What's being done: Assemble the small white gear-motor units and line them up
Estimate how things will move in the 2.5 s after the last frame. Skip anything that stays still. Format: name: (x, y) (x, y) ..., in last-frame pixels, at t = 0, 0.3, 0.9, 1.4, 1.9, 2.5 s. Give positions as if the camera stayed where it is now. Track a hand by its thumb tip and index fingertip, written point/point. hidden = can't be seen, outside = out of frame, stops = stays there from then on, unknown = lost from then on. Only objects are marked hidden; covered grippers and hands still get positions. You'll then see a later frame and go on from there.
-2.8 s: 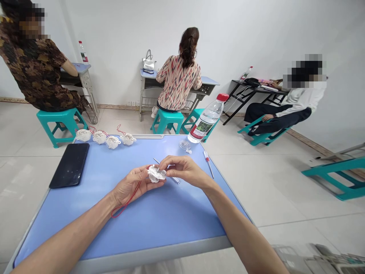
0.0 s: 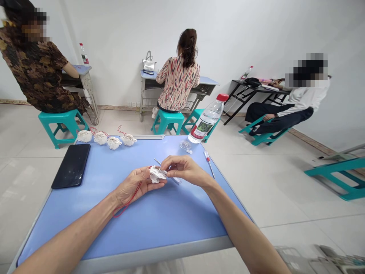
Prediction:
left hand: (151, 170)/(162, 170) (151, 169)/(162, 170) (150, 172)/(162, 168) (151, 177)/(163, 166) stops

